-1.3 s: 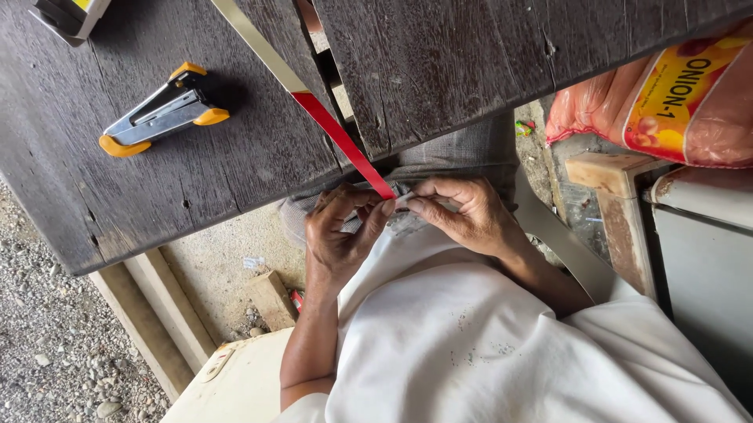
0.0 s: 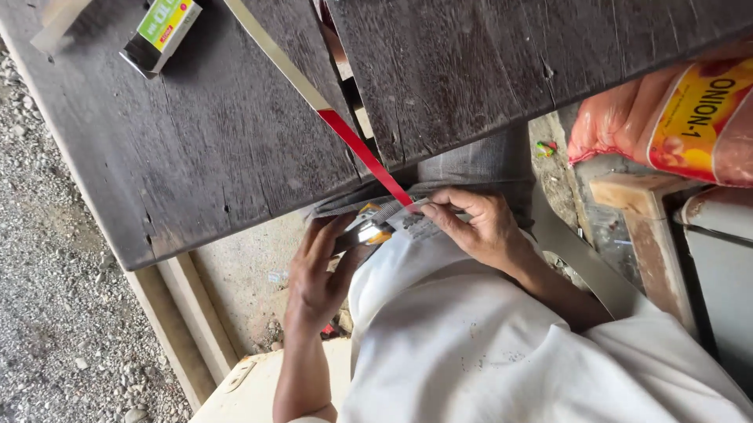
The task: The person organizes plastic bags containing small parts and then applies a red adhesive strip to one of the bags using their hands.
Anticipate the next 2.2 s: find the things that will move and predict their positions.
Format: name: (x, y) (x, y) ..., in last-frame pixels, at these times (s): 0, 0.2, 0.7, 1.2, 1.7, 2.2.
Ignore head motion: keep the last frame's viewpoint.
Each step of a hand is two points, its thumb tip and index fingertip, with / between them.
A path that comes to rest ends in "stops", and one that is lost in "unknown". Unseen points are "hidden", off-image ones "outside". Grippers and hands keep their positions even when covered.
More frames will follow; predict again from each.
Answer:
metal stapler with yellow ends: (362, 233) (378, 226) (397, 222) (398, 219) (402, 222) (399, 215)
long red and cream strip: (322, 112) (324, 108) (327, 112) (336, 110) (343, 116) (342, 121)
small clear plastic bag of parts: (413, 215) (414, 213) (420, 215) (422, 217) (430, 217) (431, 216)
left hand: (365, 248)/(353, 212) (389, 238)/(376, 203) (410, 234)/(397, 203) (405, 226)/(394, 205) (408, 230)/(399, 211) (404, 227)/(401, 208)
right hand: (427, 208)/(425, 215) (427, 207)/(425, 213) (429, 211)/(427, 216) (428, 212)/(428, 216) (419, 242)/(410, 201) (413, 230)/(405, 212)

